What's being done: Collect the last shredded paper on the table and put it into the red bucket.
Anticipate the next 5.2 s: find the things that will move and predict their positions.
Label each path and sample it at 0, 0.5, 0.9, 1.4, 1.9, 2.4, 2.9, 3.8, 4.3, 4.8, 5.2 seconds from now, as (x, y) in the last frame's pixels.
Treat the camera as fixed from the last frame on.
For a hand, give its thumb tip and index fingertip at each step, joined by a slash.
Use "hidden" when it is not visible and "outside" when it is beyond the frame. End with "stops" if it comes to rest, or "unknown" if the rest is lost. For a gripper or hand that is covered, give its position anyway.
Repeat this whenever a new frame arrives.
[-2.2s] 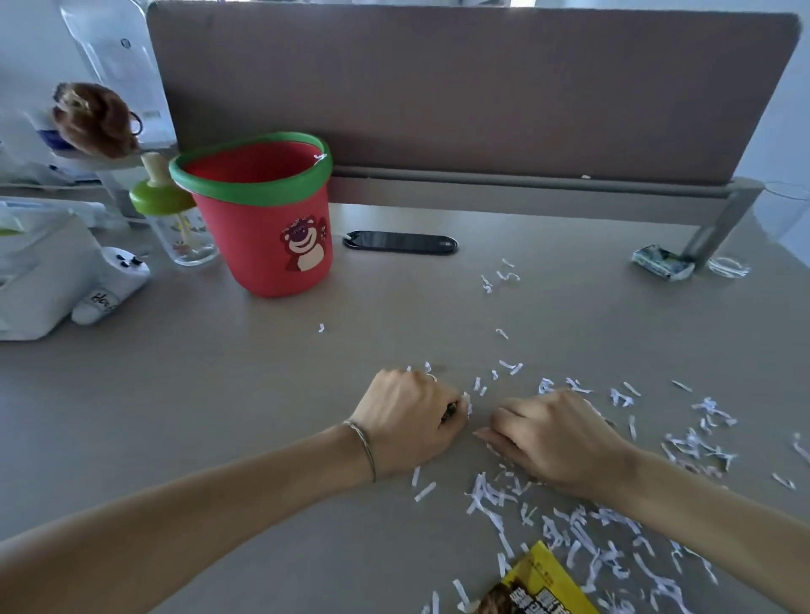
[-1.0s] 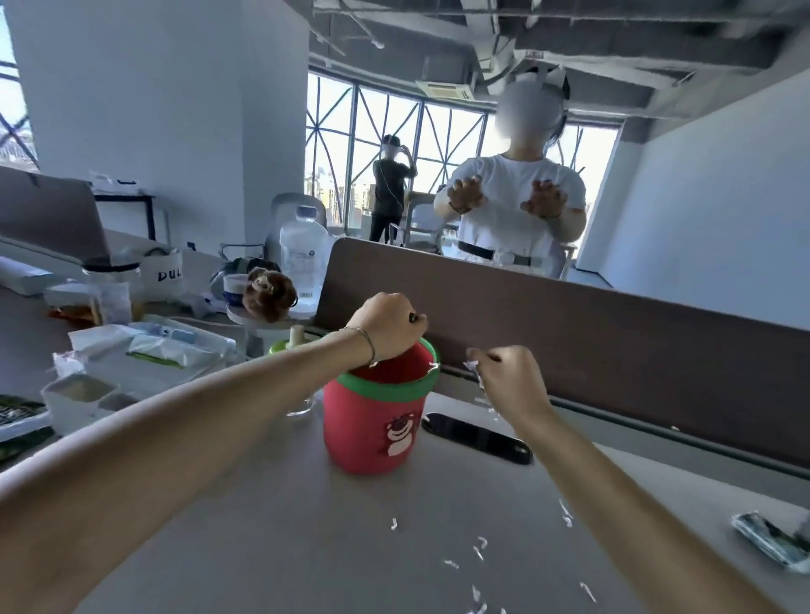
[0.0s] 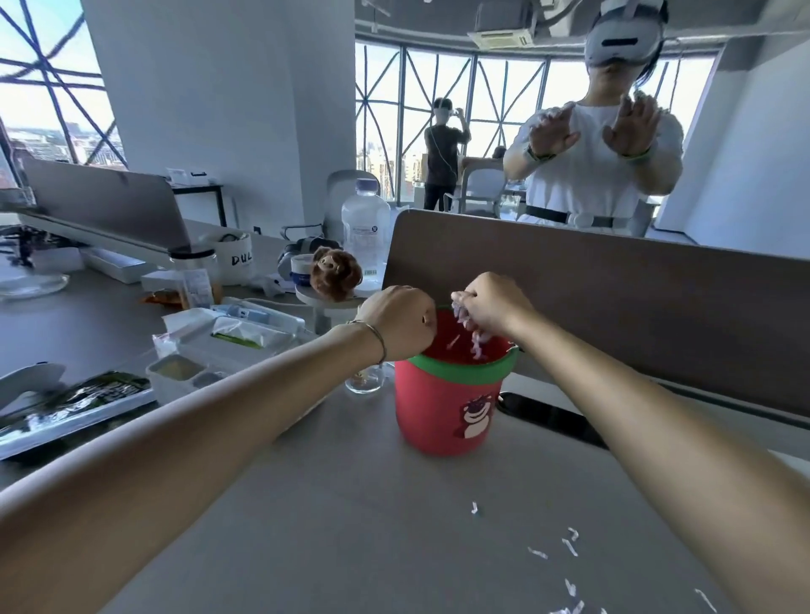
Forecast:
left hand: (424, 322)/(430, 330) (517, 339)/(528, 334) (632, 461)/(649, 452) (539, 505)/(540, 478) (631, 601)/(598, 515) outside outside outside outside outside outside
right hand: (455, 293)/(462, 322) (544, 311)/(536, 327) (707, 464)/(687, 464) (609, 531)/(607, 480) outside outside outside outside outside outside outside

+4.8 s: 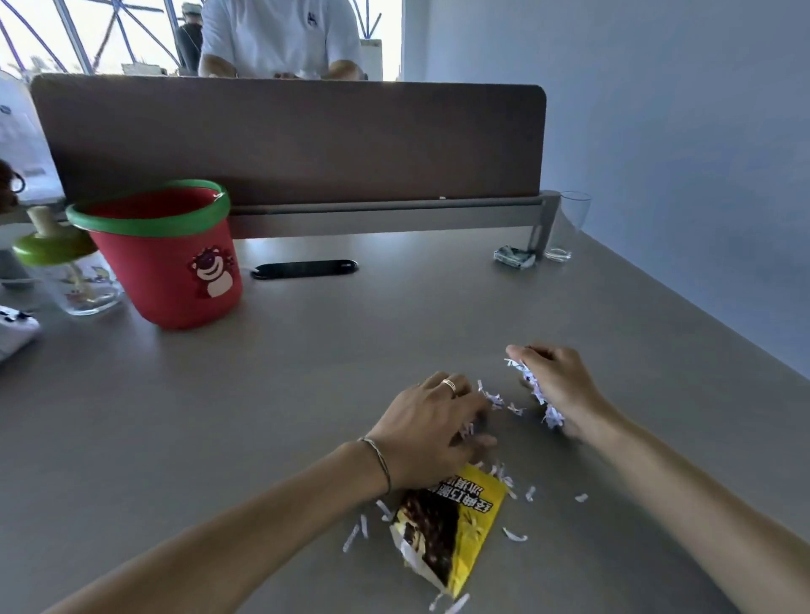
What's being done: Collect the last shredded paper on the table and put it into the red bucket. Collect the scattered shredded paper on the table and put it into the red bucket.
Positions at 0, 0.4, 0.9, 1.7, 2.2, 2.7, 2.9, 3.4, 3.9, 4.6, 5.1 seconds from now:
yellow snack wrapper: (449, 522) (452, 484) (365, 308) (151, 155) (183, 214) hidden hidden hidden hidden hidden hidden
large bunch of shredded paper: (537, 392) (511, 396) (391, 257) (259, 143) (197, 109) (60, 100) (57, 126) hidden hidden hidden hidden
left hand: (494, 435)/(482, 417) (468, 384)/(419, 414) (328, 230)/(300, 278) (122, 60)/(96, 109) (177, 183)/(160, 202) (96, 191)/(118, 189) (86, 207)/(104, 198) (97, 203)/(108, 190) (114, 204)/(130, 197) (200, 315)/(218, 303) (245, 369)/(240, 344)
right hand: (507, 350)/(523, 366) (474, 339)/(477, 365) (392, 246)/(408, 259) (292, 179)/(294, 177) (238, 155)/(242, 157) (110, 126)/(126, 141) (101, 150)/(128, 171) (141, 181)/(141, 188) (163, 178)/(170, 195) (254, 304)/(259, 314) (310, 403)/(294, 363)

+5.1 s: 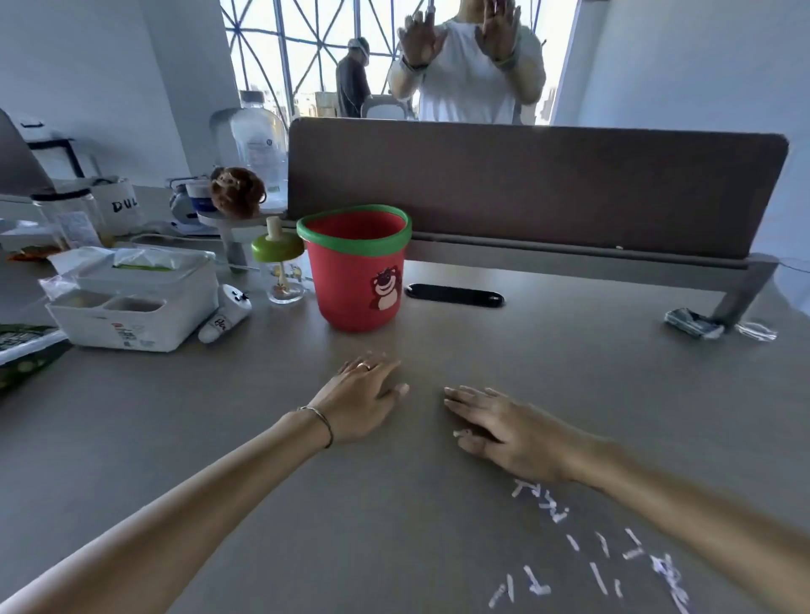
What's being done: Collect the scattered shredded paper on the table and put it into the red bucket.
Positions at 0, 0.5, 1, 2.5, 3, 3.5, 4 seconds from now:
small clump of paper shreds: (582, 544) (638, 559) (592, 572) (586, 580) (581, 567) (704, 539) (702, 539)
few white paper scraps: hidden hidden hidden hidden hidden (617, 598) outside
left hand: (403, 385)/(397, 359) (608, 560)/(588, 468) outside/(607, 535) (578, 507)/(592, 477) (567, 511)/(590, 490) outside/(577, 515) outside/(614, 605)
right hand: (458, 435)/(445, 390) (709, 532)/(686, 467) (620, 613)/(596, 517) outside/(583, 507) (583, 560)/(625, 587) (661, 451)/(714, 503) (662, 452)/(713, 505)

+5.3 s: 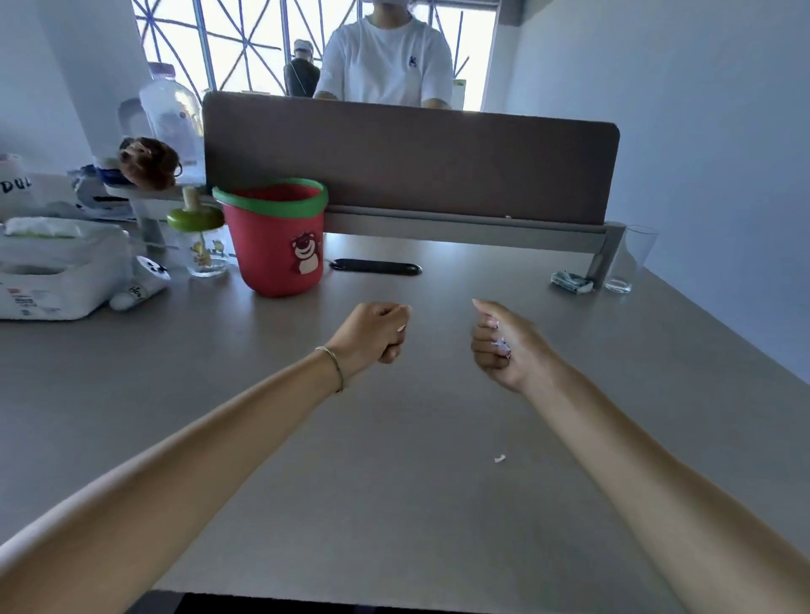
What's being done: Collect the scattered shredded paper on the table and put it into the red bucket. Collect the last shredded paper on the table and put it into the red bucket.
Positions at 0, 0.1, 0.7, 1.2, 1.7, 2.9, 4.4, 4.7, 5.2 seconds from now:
small clump of paper shreds: (502, 344) (476, 312) (352, 177) (317, 160) (283, 180) hidden hidden hidden hidden
few white paper scraps: (401, 329) (389, 304) (320, 234) (275, 188) hidden hidden hidden hidden hidden
left hand: (405, 314)/(389, 326) (390, 292)/(377, 303) (305, 155)/(296, 177) (268, 160)/(266, 176) (243, 176)/(254, 185) (322, 210)/(328, 204) (458, 430)/(457, 401) (420, 399)/(421, 372) (307, 349)/(310, 329)
right hand: (471, 302)/(495, 324) (449, 275)/(472, 295) (327, 151)/(345, 163) (288, 134)/(302, 144) (258, 143)/(285, 169) (334, 188)/(338, 216) (491, 441)/(498, 443) (449, 395)/(460, 409) (344, 331)/(363, 344)

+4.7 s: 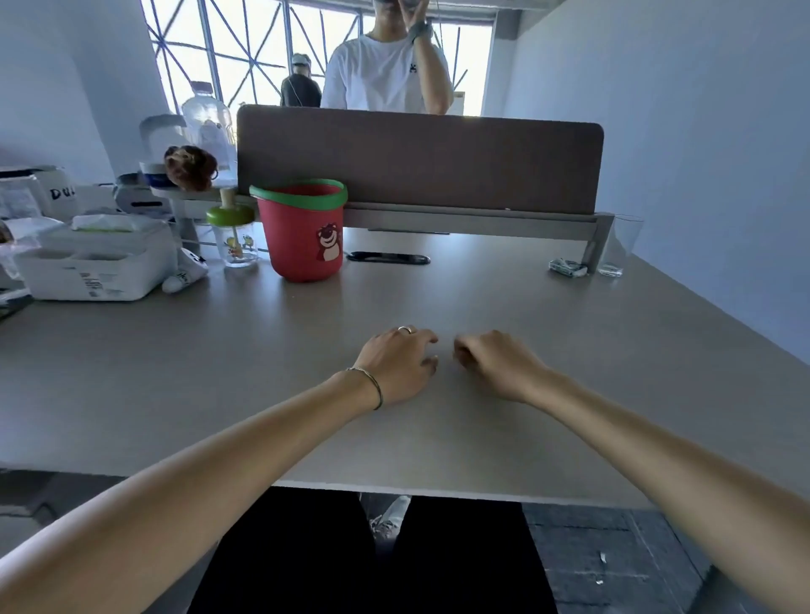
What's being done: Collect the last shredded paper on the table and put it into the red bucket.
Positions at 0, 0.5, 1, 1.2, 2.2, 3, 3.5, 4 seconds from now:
left hand: (434, 354)/(434, 335) (335, 319)/(336, 305) (293, 299)/(290, 296) (294, 296)/(296, 291) (299, 278)/(292, 291) (289, 258)/(275, 274) (292, 148)/(281, 165) (280, 187)/(288, 196)
right hand: (459, 352)/(469, 364) (366, 304)/(383, 313) (341, 293)/(358, 302) (340, 300)/(357, 307) (326, 275)/(340, 282) (326, 248)/(338, 261) (315, 164)/(324, 181) (304, 171)/(321, 177)

